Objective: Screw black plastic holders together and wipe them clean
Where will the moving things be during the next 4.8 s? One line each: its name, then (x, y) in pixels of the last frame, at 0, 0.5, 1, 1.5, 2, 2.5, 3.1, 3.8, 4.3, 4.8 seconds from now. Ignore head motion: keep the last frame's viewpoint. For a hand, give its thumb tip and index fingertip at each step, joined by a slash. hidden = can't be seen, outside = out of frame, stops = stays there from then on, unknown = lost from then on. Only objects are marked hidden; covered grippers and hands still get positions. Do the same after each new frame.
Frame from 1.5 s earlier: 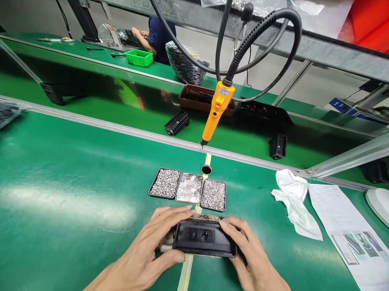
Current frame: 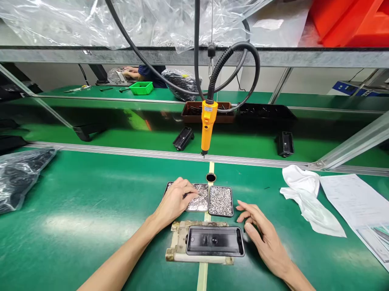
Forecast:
orange electric screwdriver: (208, 125) (208, 125) (208, 125) (208, 125) (208, 125) (208, 125) (208, 125) (208, 125) (207, 128) (220, 152)
small metal washer: hidden hidden hidden hidden hidden (204, 242) (209, 241) (215, 240) stops
left hand: (198, 193)/(200, 196) (191, 191)/(191, 199) (197, 234)/(198, 246) (197, 236)/(207, 239) (195, 240)/(209, 240) (200, 234)/(211, 240) (206, 280)/(219, 243) (177, 193)/(179, 199) (170, 188)/(172, 195) (189, 200)/(189, 199)
right hand: (247, 222)/(240, 203) (243, 218)/(237, 204) (244, 218)/(237, 204) (243, 218)/(237, 205) (242, 217)/(237, 205) (242, 217)/(235, 209) (241, 216)/(235, 208) (243, 214)/(238, 207) (200, 140)/(213, 125) (207, 147)/(210, 142)

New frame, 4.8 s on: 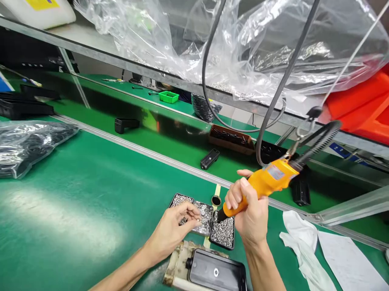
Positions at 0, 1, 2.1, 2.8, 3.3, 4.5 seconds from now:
orange electric screwdriver: (255, 188) (245, 199) (238, 178) (237, 179) (238, 179) (263, 245)
left hand: (199, 220)/(198, 218) (197, 229)/(205, 220) outside/(222, 261) outside/(220, 261) outside/(220, 260) outside/(218, 259)
right hand: (242, 178)/(243, 174) (219, 193)/(217, 196) (226, 172)/(228, 176) (223, 173)/(226, 176) (224, 173)/(227, 176) (248, 230)/(244, 232)

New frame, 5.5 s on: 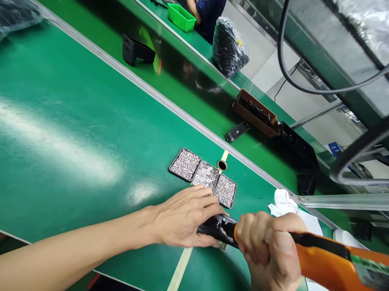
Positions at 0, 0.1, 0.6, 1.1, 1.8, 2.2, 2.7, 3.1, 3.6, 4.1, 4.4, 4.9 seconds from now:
black plastic holder: (217, 228) (217, 227) (221, 228) (222, 228) (215, 185) (212, 186) (208, 186) (217, 187) (212, 183) stops
orange electric screwdriver: hidden hidden (382, 189) (385, 199) (367, 175) (347, 161) (321, 120) stops
pale greenish-white cloth: (285, 230) (285, 230) (285, 230) (285, 230) (285, 230) (285, 230) (281, 218) (261, 211) (215, 195) (214, 194) (212, 199) (250, 204)
left hand: (220, 247)/(221, 215) (219, 245)/(221, 215) (216, 242)/(224, 217) (218, 244)/(226, 220) (212, 169)/(226, 188) (209, 170)/(226, 188) (203, 171)/(221, 184) (213, 172)/(227, 191) (211, 173)/(224, 183) (210, 173)/(223, 182) (210, 175)/(223, 183) (209, 170)/(224, 185)
right hand: (272, 225)/(269, 244) (274, 225)/(272, 243) (278, 176)/(280, 163) (270, 174)/(273, 157) (272, 166)/(270, 154) (266, 167)/(271, 152) (285, 223)/(288, 219) unknown

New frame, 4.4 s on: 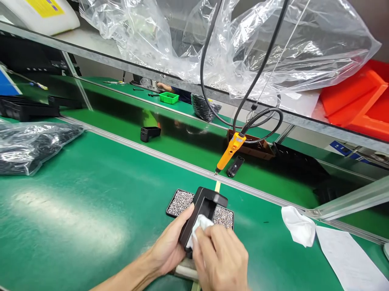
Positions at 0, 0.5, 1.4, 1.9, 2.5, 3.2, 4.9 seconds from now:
black plastic holder: (201, 215) (199, 216) (199, 216) (200, 216) (198, 217) (194, 223) (175, 136)
pale greenish-white cloth: (200, 229) (229, 224) (207, 221) (202, 244) (268, 231) (262, 235) hidden
left hand: (196, 206)/(209, 212) (195, 203)/(211, 213) (195, 205)/(210, 213) (197, 206)/(212, 214) (194, 202)/(215, 216) (193, 201)/(214, 219) (177, 141)/(174, 135)
right hand: (204, 230)/(200, 229) (226, 219)/(221, 224) (210, 224)/(203, 214) (202, 234)/(195, 233) (271, 231)/(270, 224) (257, 234)/(257, 225) unknown

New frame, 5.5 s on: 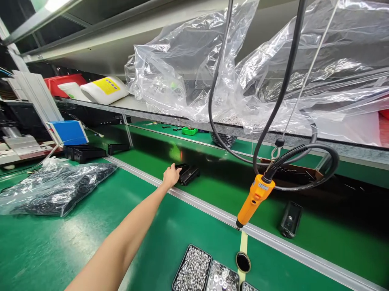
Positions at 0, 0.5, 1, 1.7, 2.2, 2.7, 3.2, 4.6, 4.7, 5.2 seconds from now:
black plastic holder: (181, 169) (173, 185) (181, 252) (187, 260) (192, 259) (194, 264) outside outside outside outside
left hand: (180, 166)/(176, 163) (165, 184)/(171, 182) (183, 243)/(190, 230) (190, 252)/(199, 242) (192, 256)/(203, 245) (197, 267)/(207, 253) outside/(217, 270) outside outside outside

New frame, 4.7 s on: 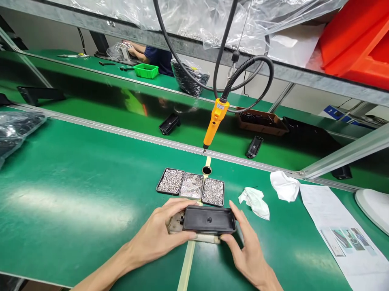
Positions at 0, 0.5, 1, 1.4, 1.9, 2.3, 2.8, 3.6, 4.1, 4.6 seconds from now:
small metal washer: hidden hidden hidden hidden hidden hidden hidden (197, 219) (205, 223) (206, 223)
left hand: (194, 231)/(198, 202) (189, 230)/(197, 202) (191, 230)/(197, 202) (182, 190)/(185, 189) (201, 186)/(198, 190) (196, 182)/(193, 186) (200, 203)/(198, 213) (188, 222)/(198, 221) (198, 235)/(210, 228) (176, 181)/(176, 179)
right hand: (226, 232)/(230, 205) (225, 236)/(221, 211) (224, 238)/(221, 213) (235, 229)/(228, 205) (234, 219)/(227, 203) (233, 215)/(226, 203) (235, 211)/(228, 201) (233, 210)/(227, 204) (234, 211)/(226, 204) (235, 210)/(229, 201)

